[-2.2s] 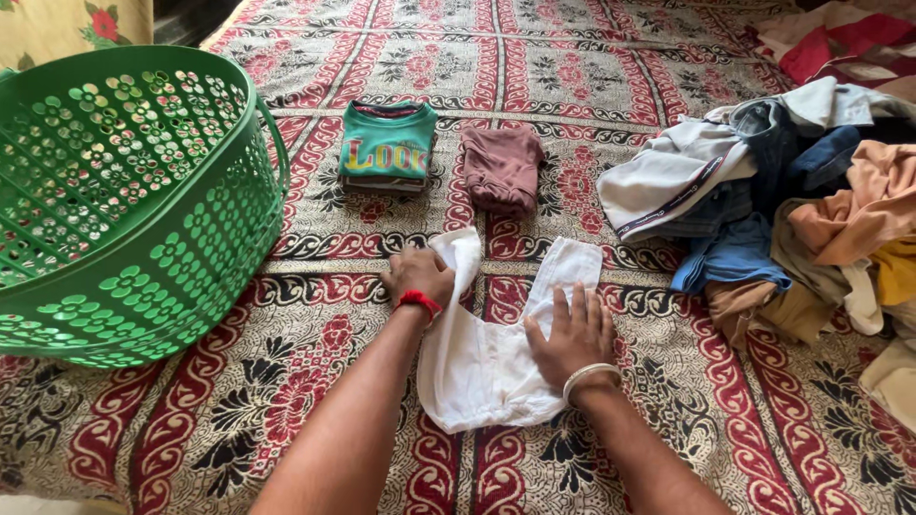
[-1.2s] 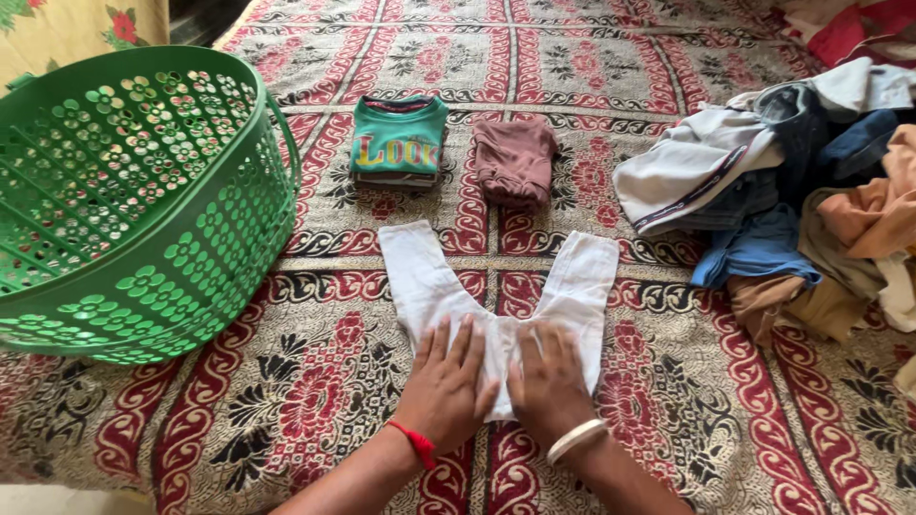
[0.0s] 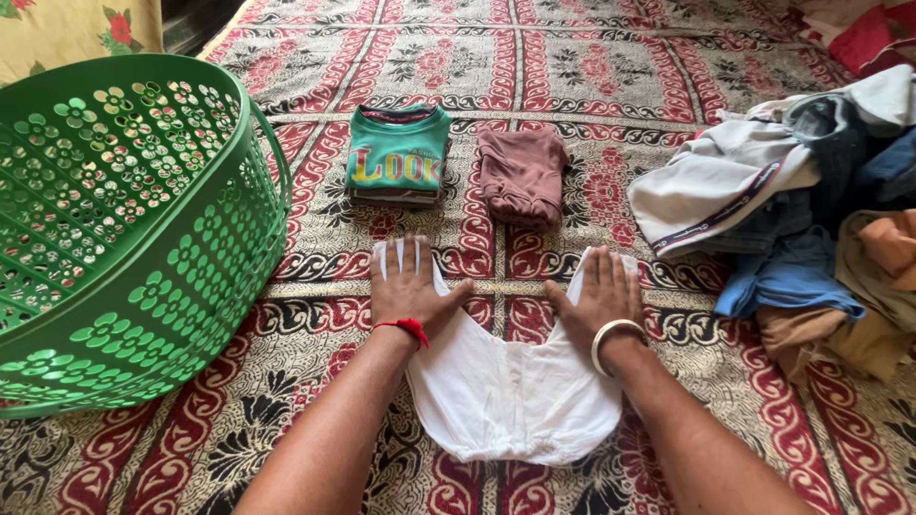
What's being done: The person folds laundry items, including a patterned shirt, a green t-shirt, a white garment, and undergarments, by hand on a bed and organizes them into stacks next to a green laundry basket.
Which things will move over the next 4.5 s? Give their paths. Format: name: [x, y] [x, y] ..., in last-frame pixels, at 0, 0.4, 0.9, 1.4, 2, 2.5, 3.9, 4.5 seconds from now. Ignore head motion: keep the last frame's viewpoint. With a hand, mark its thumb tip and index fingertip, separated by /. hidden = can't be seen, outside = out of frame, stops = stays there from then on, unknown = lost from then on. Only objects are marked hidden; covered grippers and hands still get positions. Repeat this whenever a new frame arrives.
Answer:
small white pants: [512, 383] [514, 381] [518, 382] [514, 396] [513, 390] [508, 381] [437, 345] [440, 358]
left hand: [471, 284]/[417, 232] [459, 257]/[413, 217] [464, 258]/[425, 218] [515, 389]/[455, 319] [467, 424]/[434, 409] [605, 338]/[589, 327] [384, 233]/[391, 231] [415, 264]/[392, 222]
right hand: [550, 281]/[598, 245] [555, 259]/[603, 226] [566, 277]/[605, 239] [534, 373]/[586, 321] [595, 360]/[625, 330] [630, 344]/[637, 357] [466, 455]/[463, 425] [478, 432]/[519, 403]

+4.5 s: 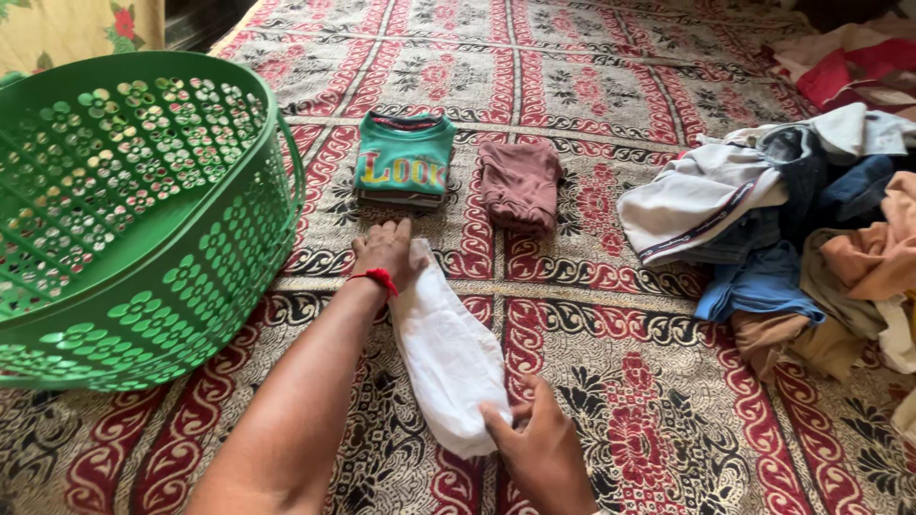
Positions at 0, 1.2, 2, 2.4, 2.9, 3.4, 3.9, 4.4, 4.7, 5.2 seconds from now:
small white pants: [448, 348] [507, 319] [516, 323] [503, 321] [507, 321] [521, 319] [563, 318] [571, 323] [552, 306] [558, 321]
left hand: [424, 261]/[404, 221] [469, 292]/[447, 283] [445, 305]/[418, 272] [449, 303]/[422, 270] [422, 301]/[408, 268] [430, 311]/[409, 292] [500, 236]/[526, 280] [547, 301]/[541, 280] [550, 336]/[540, 292] [539, 326]/[523, 283]
right hand: [486, 412]/[521, 389] [524, 305]/[531, 292] [591, 304]/[620, 277] [516, 303]/[532, 278] [593, 306]/[630, 274] [468, 325]/[493, 277] [539, 280]/[526, 269] [588, 302]/[592, 291] [576, 306]/[574, 280] [575, 316]/[599, 285]

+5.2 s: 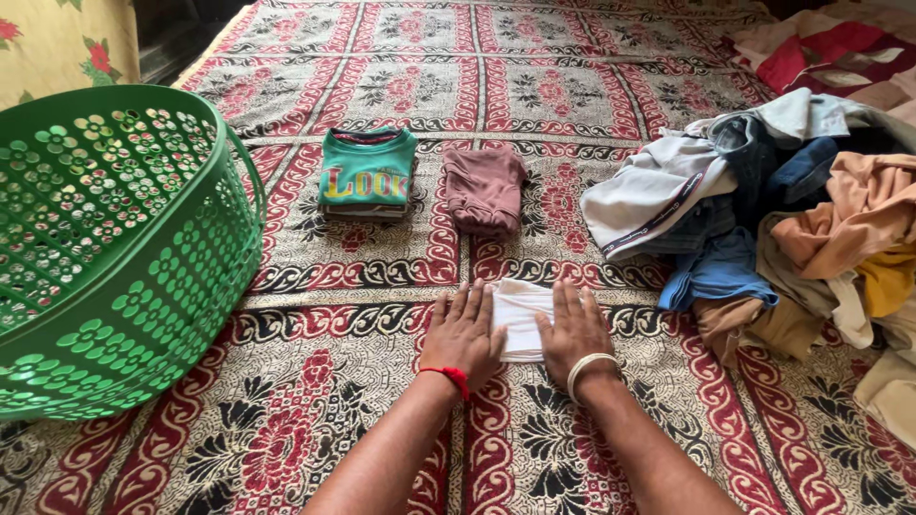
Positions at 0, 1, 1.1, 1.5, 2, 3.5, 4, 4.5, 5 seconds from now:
small white pants: [521, 319] [479, 301] [470, 320] [490, 312] [494, 181] [488, 174] stops
brown shorts with white stripes: [726, 322] [726, 322] [726, 322] [726, 322] [726, 322] [726, 322] [726, 322] [726, 322] [691, 336]
left hand: [502, 325]/[485, 285] [449, 277]/[488, 273] [457, 316]/[475, 296] [474, 313]/[489, 292] [476, 189]/[481, 164] [492, 241]/[425, 200] [523, 292]/[455, 261] [659, 311]/[645, 315] [682, 357]/[665, 322]
right hand: [538, 313]/[561, 281] [473, 351]/[483, 287] [476, 384]/[488, 312] [525, 312]/[513, 308] [523, 192]/[527, 184] [485, 231]/[532, 212] [550, 283]/[556, 274] [717, 323]/[717, 320] [672, 363]/[677, 356]

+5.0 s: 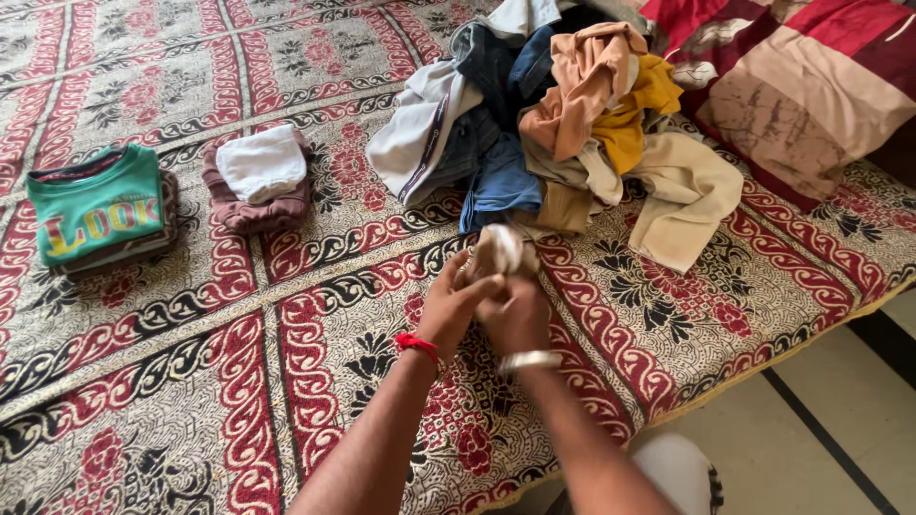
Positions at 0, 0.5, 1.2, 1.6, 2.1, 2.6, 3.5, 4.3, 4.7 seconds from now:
brown shorts with white stripes: [501, 257] [393, 323] [309, 335] [307, 361] [285, 332] [274, 166] [289, 336] [300, 353] [250, 206]
left hand: [492, 282]/[475, 253] [345, 295]/[373, 306] [290, 357]/[267, 335] [249, 358]/[261, 341] [181, 283]/[179, 292] [221, 163]/[145, 140] [331, 405]/[308, 341] [211, 314]/[222, 311] [73, 156]/[87, 158]
right hand: [486, 290]/[491, 282] [396, 349]/[416, 280] [324, 326]/[316, 338] [339, 326]/[324, 329] [350, 284]/[332, 270] [271, 165]/[299, 159] [322, 359]/[330, 354] [312, 346]/[314, 327] [322, 176]/[340, 167]

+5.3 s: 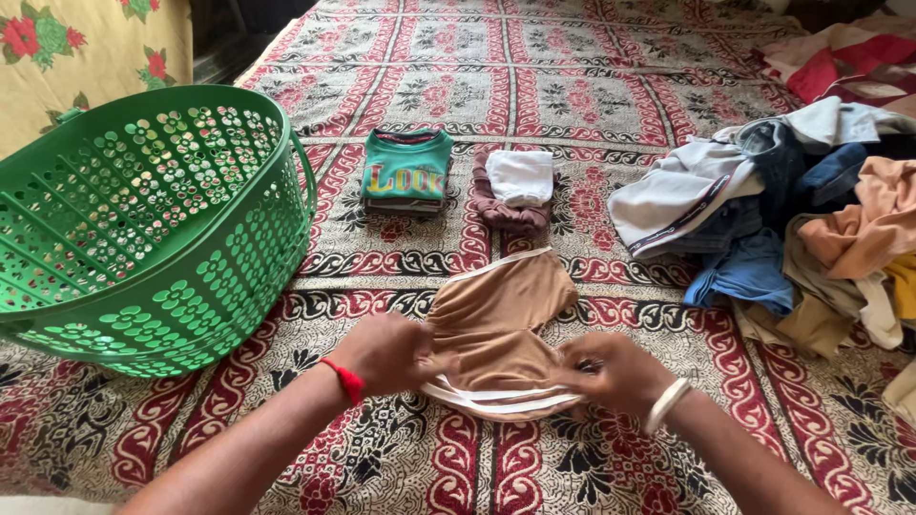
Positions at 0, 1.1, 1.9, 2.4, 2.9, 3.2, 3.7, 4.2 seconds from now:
brown shorts with white stripes: [498, 336] [496, 336] [498, 340] [513, 355] [503, 342] [510, 353] [517, 360] [511, 362]
left hand: [450, 365]/[410, 366] [428, 294]/[417, 267] [437, 284]/[444, 275] [494, 408]/[510, 366] [515, 389]/[510, 389] [534, 452]/[530, 439] [463, 348]/[440, 325] [426, 366]/[428, 323]
right hand: [560, 384]/[562, 378] [581, 283]/[582, 283] [571, 276]/[567, 275] [568, 360]/[563, 339] [587, 379]/[580, 368] [611, 362]/[605, 359] [577, 397]/[586, 369] [585, 373]/[598, 376]

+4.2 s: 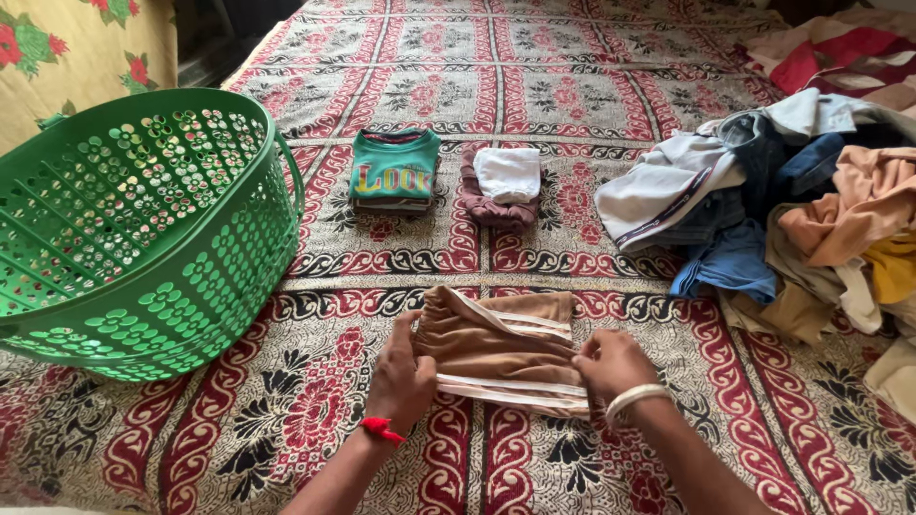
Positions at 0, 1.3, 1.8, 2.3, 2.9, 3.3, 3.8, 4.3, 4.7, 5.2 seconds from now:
brown shorts with white stripes: [501, 352] [508, 354] [493, 352] [486, 358] [501, 372] [518, 395] [516, 395] [523, 393] [524, 387] [499, 371]
left hand: [417, 357]/[419, 314] [518, 342]/[507, 326] [459, 346]/[454, 325] [438, 313]/[438, 305] [443, 332]/[432, 318] [449, 429]/[464, 392] [444, 375]/[420, 370] [436, 370]/[431, 346] [447, 401]/[452, 364] [455, 351]/[454, 330]
right hand: [574, 361]/[587, 364] [552, 384]/[555, 370] [524, 359]/[563, 324] [518, 308]/[520, 307] [552, 353]/[563, 348] [565, 413]/[580, 408] [570, 386]/[575, 375] [570, 349]/[572, 345] [565, 336]/[576, 324] [480, 336]/[476, 325]

